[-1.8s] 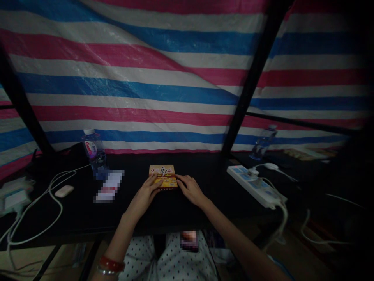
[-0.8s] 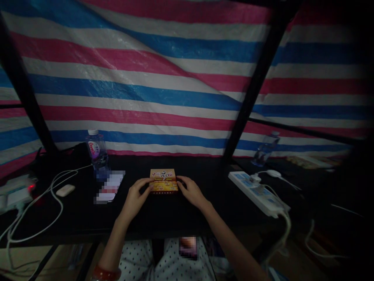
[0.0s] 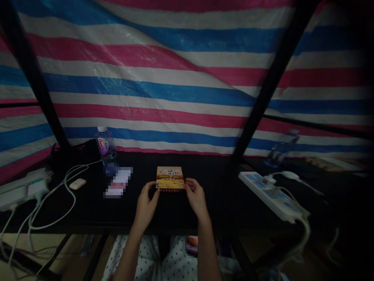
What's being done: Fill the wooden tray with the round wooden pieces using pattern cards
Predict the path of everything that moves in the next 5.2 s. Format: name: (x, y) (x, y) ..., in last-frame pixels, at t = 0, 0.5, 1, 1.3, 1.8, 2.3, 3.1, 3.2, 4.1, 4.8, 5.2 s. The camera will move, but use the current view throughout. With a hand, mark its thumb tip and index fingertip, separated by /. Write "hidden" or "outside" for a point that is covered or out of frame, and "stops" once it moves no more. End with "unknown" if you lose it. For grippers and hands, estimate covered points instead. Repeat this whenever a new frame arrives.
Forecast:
yellow printed box lid: (170, 178) (170, 179) (170, 178) (170, 179) (170, 179) (170, 179) (170, 178) (170, 178) (170, 177) (154, 168) (139, 174)
left hand: (158, 189)/(158, 183) (158, 190)/(158, 187) (159, 189)/(158, 193) (158, 188)/(157, 194) (156, 187)/(154, 197) (155, 186)/(156, 196) (157, 189)/(155, 185) (158, 190)/(156, 184) (161, 192)/(160, 178) (148, 185)/(140, 176) (136, 187)/(130, 182)
right hand: (186, 183)/(185, 180) (185, 181)/(187, 184) (185, 180)/(187, 185) (185, 180)/(188, 186) (185, 180)/(188, 190) (185, 179)/(188, 192) (186, 180)/(187, 192) (186, 180)/(188, 192) (187, 178)/(185, 188) (173, 183)/(170, 182) (156, 193)/(153, 186)

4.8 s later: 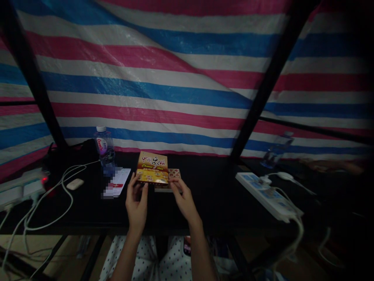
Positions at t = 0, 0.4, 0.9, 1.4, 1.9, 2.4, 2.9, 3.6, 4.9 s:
yellow printed box lid: (153, 168) (138, 174) (141, 177) stops
left hand: (146, 185)/(139, 176) (135, 186)/(128, 182) (142, 185)/(133, 177) (146, 188)/(139, 181) (150, 192)/(146, 181) (152, 192)/(146, 180) (153, 192)/(147, 180) (153, 192)/(148, 179) (155, 193)/(156, 185)
right hand: (172, 183)/(168, 182) (154, 193)/(151, 186) (170, 185)/(166, 182) (169, 188)/(164, 188) (168, 190)/(162, 188) (167, 191)/(161, 189) (169, 193)/(161, 192) (172, 193)/(163, 190) unknown

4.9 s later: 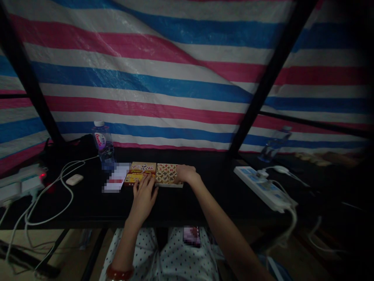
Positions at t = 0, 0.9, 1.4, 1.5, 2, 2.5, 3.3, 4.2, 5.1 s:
left hand: (155, 187)/(157, 180) (156, 187)/(157, 180) (156, 187)/(157, 181) (156, 187)/(157, 182) (156, 187)/(157, 181) (155, 185)/(157, 181) (204, 255)/(189, 226) unknown

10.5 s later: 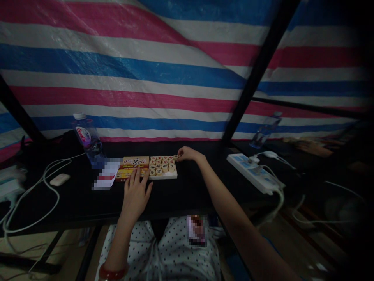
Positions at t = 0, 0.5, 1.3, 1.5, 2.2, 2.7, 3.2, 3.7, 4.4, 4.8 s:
right hand: (178, 161)/(178, 158) (178, 161)/(178, 157) (158, 174)/(158, 170) (158, 175)/(157, 169) (158, 174)/(159, 169) (189, 156)/(191, 156) (188, 162)/(184, 156) (186, 161)/(183, 157) (175, 172)/(173, 168) (178, 167)/(172, 166)

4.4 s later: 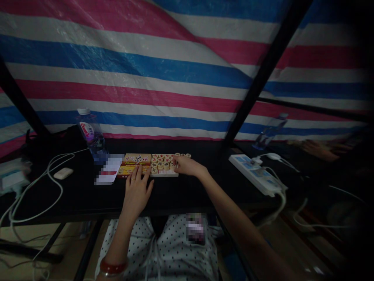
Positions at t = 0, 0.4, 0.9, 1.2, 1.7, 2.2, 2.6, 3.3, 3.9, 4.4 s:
round wooden piece: hidden hidden hidden hidden hidden (166, 153) (197, 155) (193, 155) stops
right hand: (176, 170)/(175, 166) (180, 165)/(174, 164) (157, 175)/(157, 173) (152, 174)/(155, 173) (156, 173)/(153, 171) (165, 162)/(163, 154) (199, 158)/(197, 155) (192, 157)/(191, 155) (190, 159)/(190, 152) (188, 159)/(189, 147)

